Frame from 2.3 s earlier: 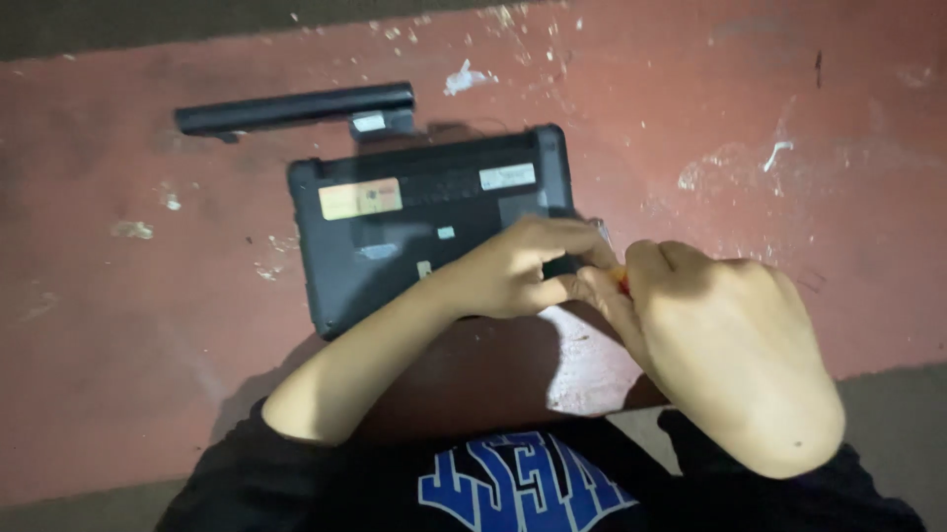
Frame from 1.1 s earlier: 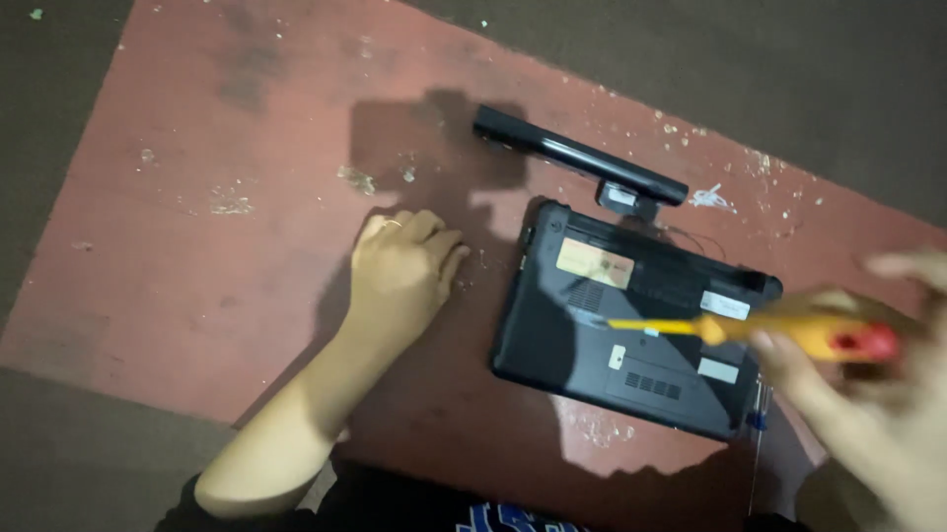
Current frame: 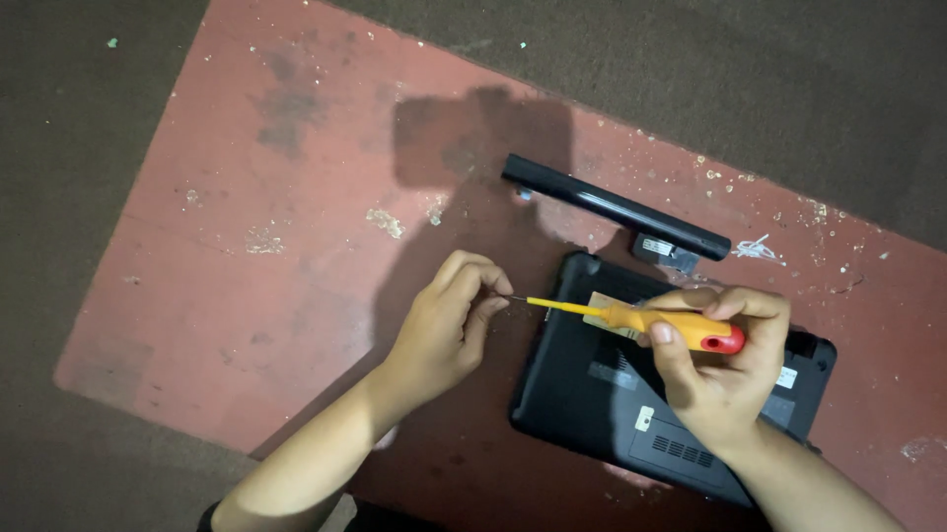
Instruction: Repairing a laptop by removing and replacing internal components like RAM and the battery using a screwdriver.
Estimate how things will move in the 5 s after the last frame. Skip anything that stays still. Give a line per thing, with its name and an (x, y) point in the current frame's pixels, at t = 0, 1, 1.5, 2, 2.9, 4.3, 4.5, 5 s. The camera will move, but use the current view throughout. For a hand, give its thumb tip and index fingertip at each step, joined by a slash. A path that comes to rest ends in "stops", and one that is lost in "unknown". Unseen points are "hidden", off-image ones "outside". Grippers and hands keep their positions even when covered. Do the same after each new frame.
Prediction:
yellow screwdriver with red cap: (644, 321) (697, 384) (599, 460) (559, 499) (580, 469) (533, 509) (553, 494) (564, 514)
left hand: (496, 296)/(504, 294) (523, 358)/(529, 291) (523, 402)/(539, 321) (518, 398)/(537, 321) (513, 338)/(522, 320) (517, 516)/(552, 477) (544, 514)/(564, 475) outside/(599, 449)
right hand: (661, 324)/(714, 319) (701, 397)/(766, 371) (588, 473)/(592, 464) outside (566, 504)/(585, 480) (490, 524)/(547, 499) outside/(600, 511) (515, 522)/(607, 509)

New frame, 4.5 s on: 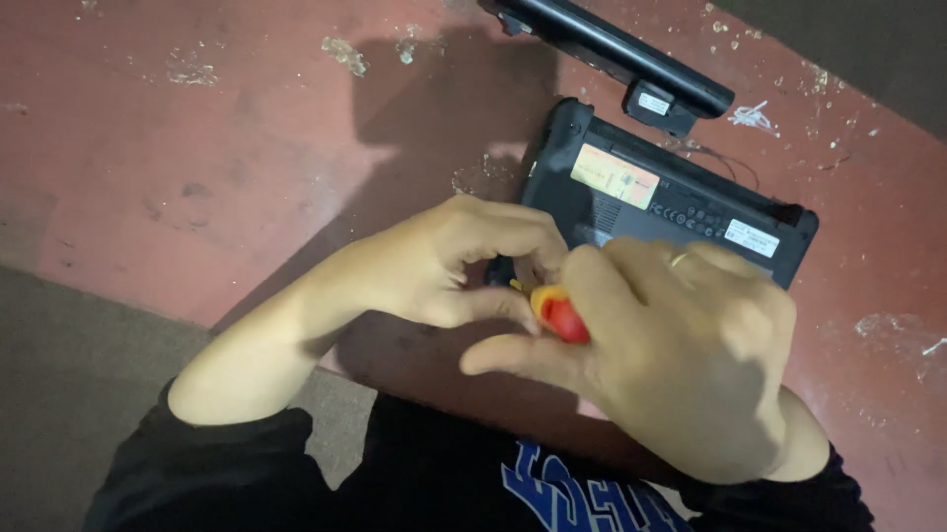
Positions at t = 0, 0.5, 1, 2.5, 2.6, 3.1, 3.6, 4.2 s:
yellow screwdriver with red cap: (550, 307) (550, 332) (548, 309) (561, 316) (554, 313) (550, 308) (539, 302) (544, 318)
left hand: (540, 327)/(561, 296) (532, 351)/(600, 270) (549, 337)/(607, 203) (540, 262)/(615, 243) (529, 235)/(611, 247) (562, 317)/(579, 282) (552, 330)/(586, 273) (545, 335)/(597, 279)
right hand: (465, 375)/(601, 324) (507, 338)/(608, 322) (482, 378)/(621, 315) (516, 340)/(639, 312) (490, 327)/(645, 323) (487, 353)/(626, 293) (506, 299)/(608, 299) (520, 322)/(592, 319)

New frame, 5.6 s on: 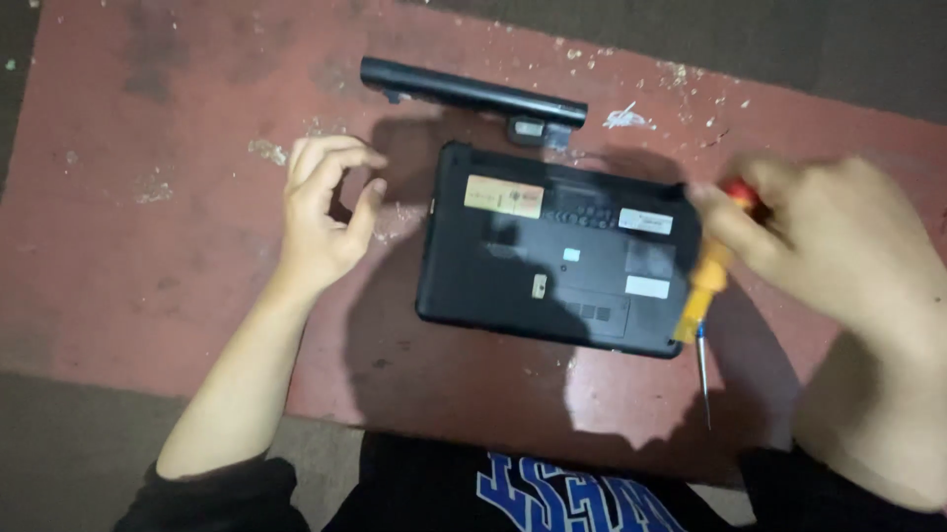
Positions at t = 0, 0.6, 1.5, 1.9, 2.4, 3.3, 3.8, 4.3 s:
yellow screwdriver with red cap: (710, 269) (730, 285) stops
long black laptop battery: (475, 95) (475, 95) (570, 128) (584, 150) (594, 148) (594, 140) (586, 153) (604, 145)
left hand: (381, 178)/(377, 166) (410, 133)/(366, 58) (459, 135)/(454, 105) (465, 129)/(481, 111) (481, 129)/(503, 122) (485, 131)/(498, 110) (487, 130)/(505, 123) (492, 129)/(506, 132)
right hand: (699, 202)/(744, 229) (674, 158)/(680, 129) (633, 160)/(623, 129) (646, 185)/(643, 150) (679, 174)/(657, 155) (700, 166)/(663, 158) (696, 177)/(657, 173) (710, 174)/(662, 166)

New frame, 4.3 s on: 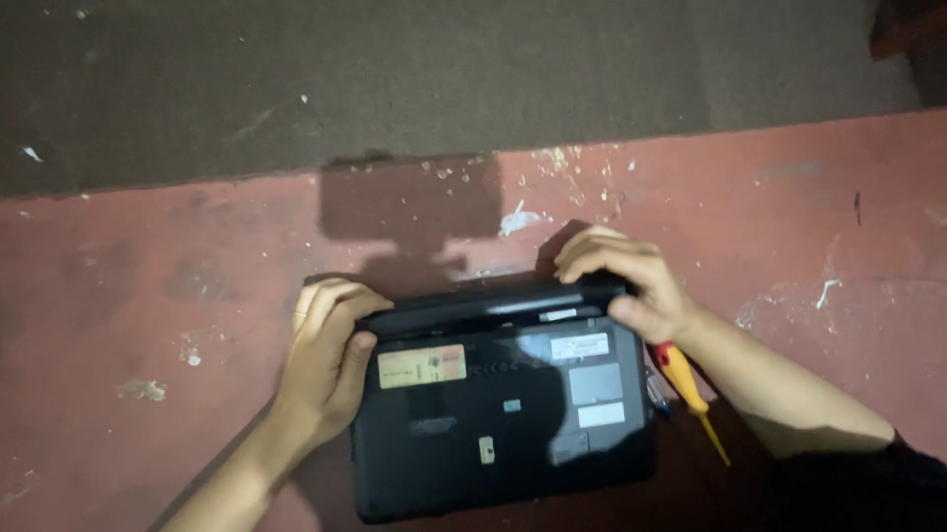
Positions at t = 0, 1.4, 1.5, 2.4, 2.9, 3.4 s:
long black laptop battery: (491, 309) (489, 323) (493, 322) (449, 330) (466, 326) (466, 326)
left hand: (363, 336)/(389, 307) (407, 356)/(380, 324) (410, 355)/(380, 326) (394, 352)/(342, 323) (385, 375)/(345, 356) (443, 387)/(365, 350)
right hand: (612, 307)/(566, 285) (596, 361)/(537, 298) (596, 358)/(538, 300) (519, 348)/(499, 299) (463, 268)/(443, 277) (452, 311)/(419, 307)

